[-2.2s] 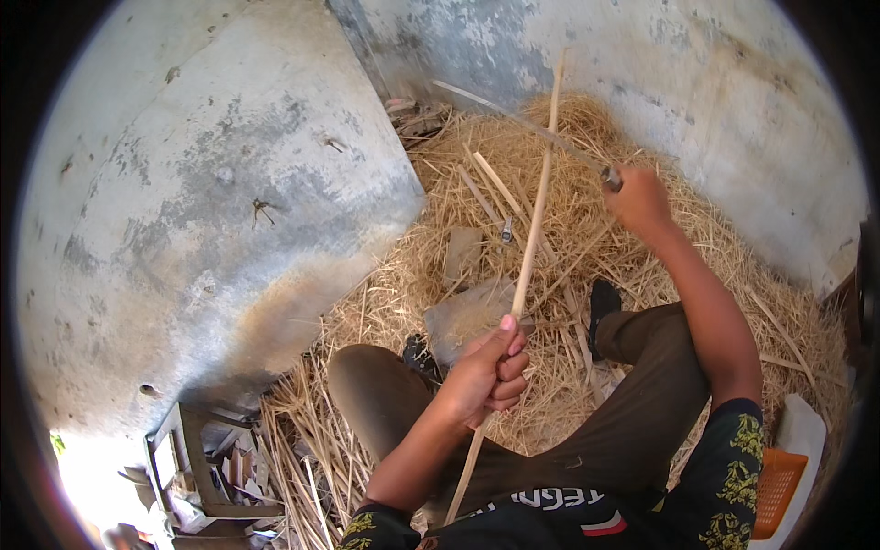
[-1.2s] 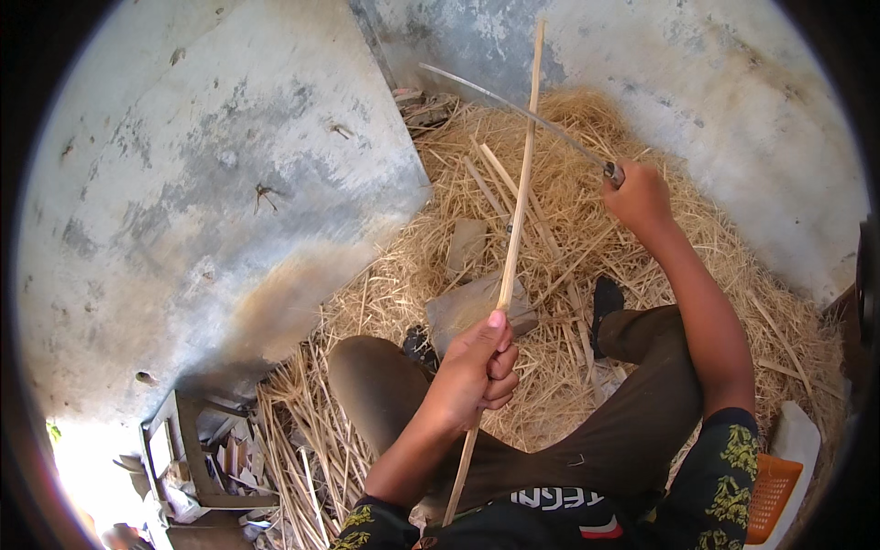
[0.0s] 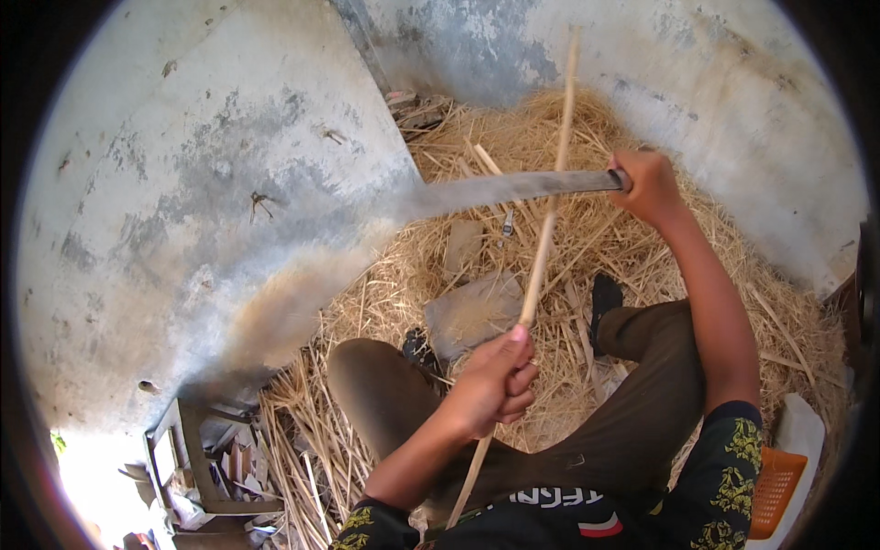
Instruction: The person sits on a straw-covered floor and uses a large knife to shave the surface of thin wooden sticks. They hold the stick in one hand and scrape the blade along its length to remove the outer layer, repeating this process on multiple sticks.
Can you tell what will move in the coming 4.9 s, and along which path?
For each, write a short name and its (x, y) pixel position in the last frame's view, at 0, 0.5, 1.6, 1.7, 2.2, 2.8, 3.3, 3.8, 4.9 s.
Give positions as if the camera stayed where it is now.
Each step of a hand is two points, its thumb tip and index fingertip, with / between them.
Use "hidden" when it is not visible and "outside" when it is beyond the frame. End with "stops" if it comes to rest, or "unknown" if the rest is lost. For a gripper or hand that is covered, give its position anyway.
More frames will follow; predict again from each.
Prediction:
long thin wooden stick: (543, 252) (573, 251) (416, 234) (398, 241) (368, 267) (395, 290) (279, 211) (389, 286) (356, 226)
large knife with wooden handle: (536, 184) (569, 144) (490, 122) (477, 134) (455, 230) (529, 226) (546, 196) (511, 276) (495, 308)
left hand: (518, 322)/(519, 363) (538, 340)/(532, 384) (409, 275)/(442, 279) (392, 275)/(423, 274) (363, 294)/(369, 274) (398, 277)/(418, 268) (343, 175)/(352, 162) (296, 197)/(353, 231) (273, 133)/(323, 172)
right hand: (611, 170)/(620, 168) (638, 141)/(649, 146) (556, 160)/(555, 148) (535, 168)/(536, 160) (446, 262)/(460, 275) (527, 260)/(537, 266) (540, 231)/(549, 238) (504, 322)/(513, 333) (500, 352)/(507, 367)

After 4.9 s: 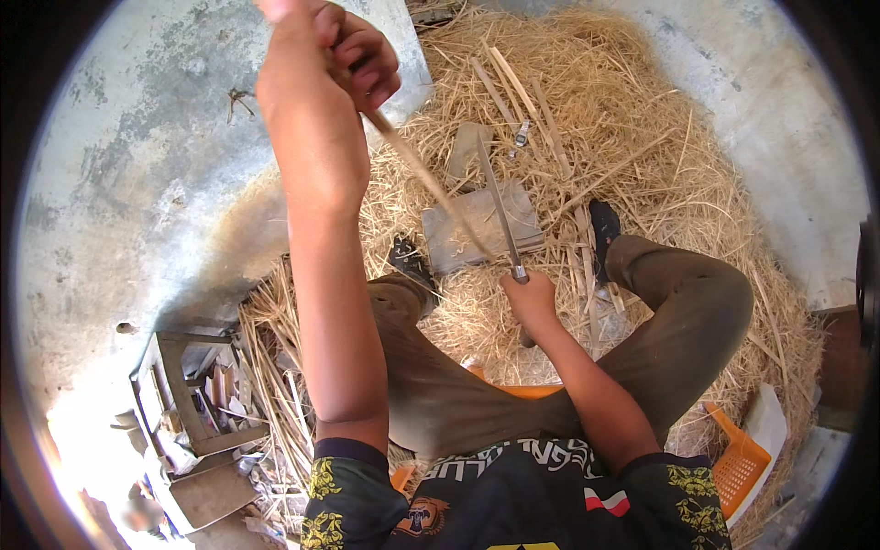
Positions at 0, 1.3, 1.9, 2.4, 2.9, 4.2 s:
long thin wooden stick: (381, 126) (419, 173) (386, 174) (388, 172) (386, 179) (380, 187)
large knife with wooden handle: (505, 227) (496, 236) (486, 241) (488, 241) (487, 245) (507, 200)
left hand: outside/(334, 47) (257, 127)/(338, 143) (243, 136)/(321, 145) (252, 129)/(328, 142) (253, 134)/(327, 146) (245, 143)/(316, 145)
right hand: (506, 277)/(511, 294) (494, 281)/(500, 296) (495, 286)/(501, 301) (504, 285)/(509, 297) (500, 287)/(511, 300) (494, 264)/(501, 278)

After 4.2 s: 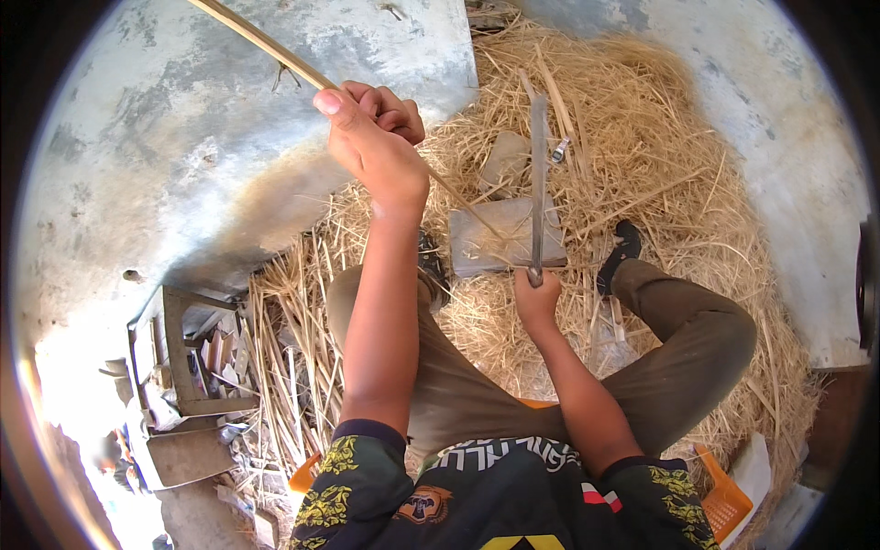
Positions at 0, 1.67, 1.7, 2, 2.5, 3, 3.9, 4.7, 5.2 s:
long thin wooden stick: (430, 170) (388, 176) (390, 174) (401, 172) (412, 166) (419, 165) (418, 162) (434, 177) (424, 171)
large knife with wooden handle: (538, 213) (532, 225) (537, 214) (510, 252) (523, 248) (527, 244) (538, 212) (526, 251) (524, 250)
left hand: (306, 97)/(371, 119) (266, 141)/(323, 141) (271, 139)/(327, 140) (284, 122)/(339, 127) (288, 111)/(351, 120) (297, 103)/(359, 118) (317, 102)/(372, 119) (332, 110)/(389, 137) (318, 108)/(376, 128)
right hand: (515, 274)/(519, 289) (524, 275)/(532, 292) (527, 268)/(534, 286) (518, 296)/(524, 309) (520, 288)/(523, 302) (524, 282)/(526, 292) (522, 270)/(525, 284) (527, 298)/(532, 310) (521, 296)/(529, 307)

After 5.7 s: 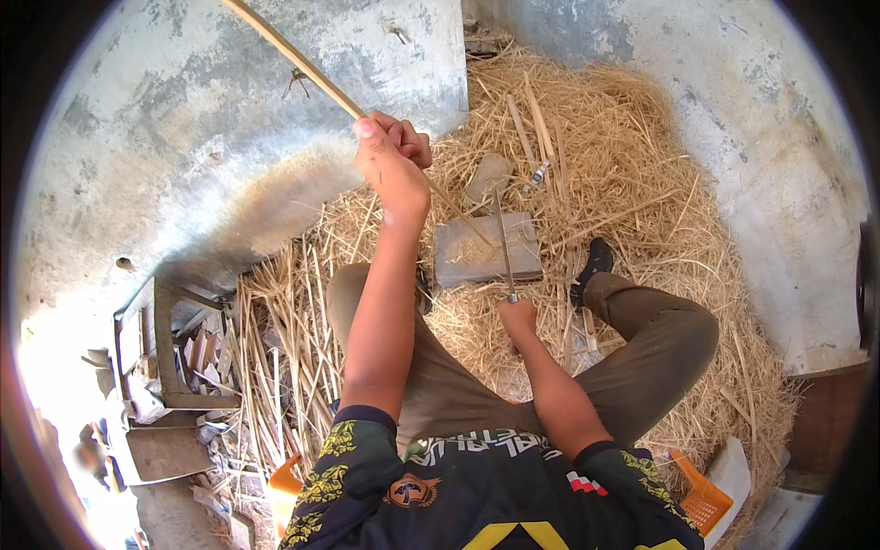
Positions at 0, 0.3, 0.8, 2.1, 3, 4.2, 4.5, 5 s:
large knife with wooden handle: (506, 258) (514, 222) (518, 227) (495, 261) (511, 235) (498, 217) (499, 263) (502, 271)
left hand: (347, 121)/(393, 146) (347, 121)/(388, 146) (353, 121)/(391, 141) (343, 111)/(383, 133) (352, 111)/(389, 129) (355, 107)/(390, 127) (361, 104)/(398, 129) (365, 104)/(402, 128)
right hand: (504, 301)/(508, 314) (501, 271)/(504, 285) (502, 275)/(504, 286) (496, 307)/(504, 315) (493, 286)/(499, 295) (499, 277)/(504, 285) (505, 308)/(511, 317) (508, 315)/(515, 323)

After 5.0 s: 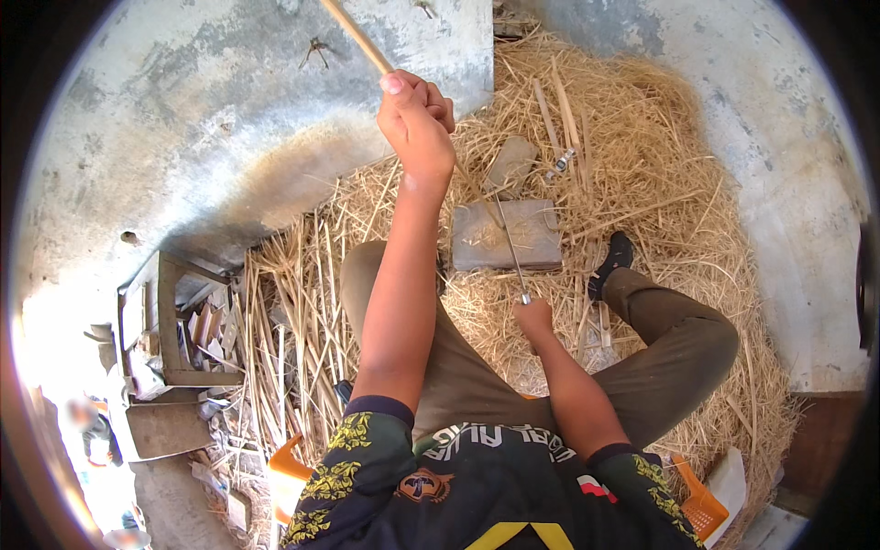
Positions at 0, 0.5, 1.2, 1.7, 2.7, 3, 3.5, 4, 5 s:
long thin wooden stick: (458, 165) (449, 171) (446, 168) (449, 167) (448, 170) (440, 157) (462, 177) (461, 169) (451, 149)
large knife with wooden handle: (516, 258) (525, 228) (522, 207) (511, 268) (517, 269) (512, 212) (493, 220) (499, 240) (476, 203)
left hand: (381, 76)/(420, 105) (371, 82)/(410, 108) (371, 78)/(410, 104) (375, 77)/(415, 102) (384, 73)/(414, 98) (382, 64)/(409, 98) (404, 79)/(432, 112) (395, 81)/(424, 113) (396, 73)/(419, 102)
right hand: (520, 304)/(526, 313) (516, 281)/(523, 294) (510, 267)/(517, 280) (504, 312)/(511, 317) (515, 309)/(519, 319) (506, 264)/(515, 278) (495, 265)/(500, 274) (499, 281)/(503, 291) (482, 261)/(488, 267)

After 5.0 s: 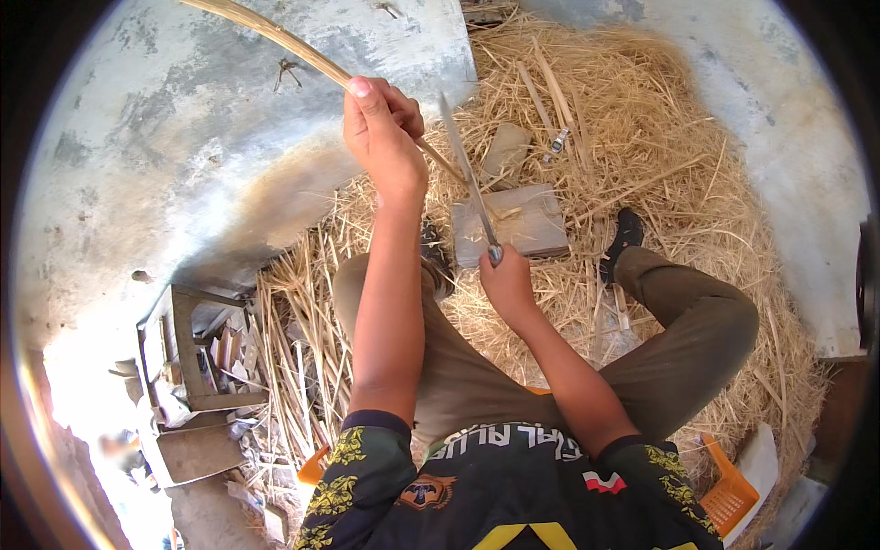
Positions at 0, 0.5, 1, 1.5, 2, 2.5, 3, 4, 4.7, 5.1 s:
long thin wooden stick: (425, 147) (433, 154) (433, 155) (424, 152) (421, 148) (437, 157) (442, 156) (426, 153) (419, 154) (412, 155)
large knife with wooden handle: (474, 195) (493, 211) (499, 222) (501, 227) (507, 236) (491, 205) (485, 195) (475, 202) (477, 206) (493, 226)
left hand: (353, 80)/(386, 103) (345, 93)/(384, 117) (348, 89)/(388, 116) (339, 91)/(380, 114) (335, 89)/(375, 114) (353, 100)/(394, 124) (351, 98)/(398, 125) (327, 98)/(371, 120) (326, 97)/(367, 124) (316, 102)/(359, 132)
right hand: (486, 254)/(494, 260) (496, 260)/(505, 262) (503, 264)/(510, 271) (502, 275)/(510, 278) (512, 282)/(519, 287) (494, 256)/(501, 265) (491, 253)/(498, 261) (488, 261)/(495, 262) (491, 262)/(501, 263) (504, 275)/(512, 275)

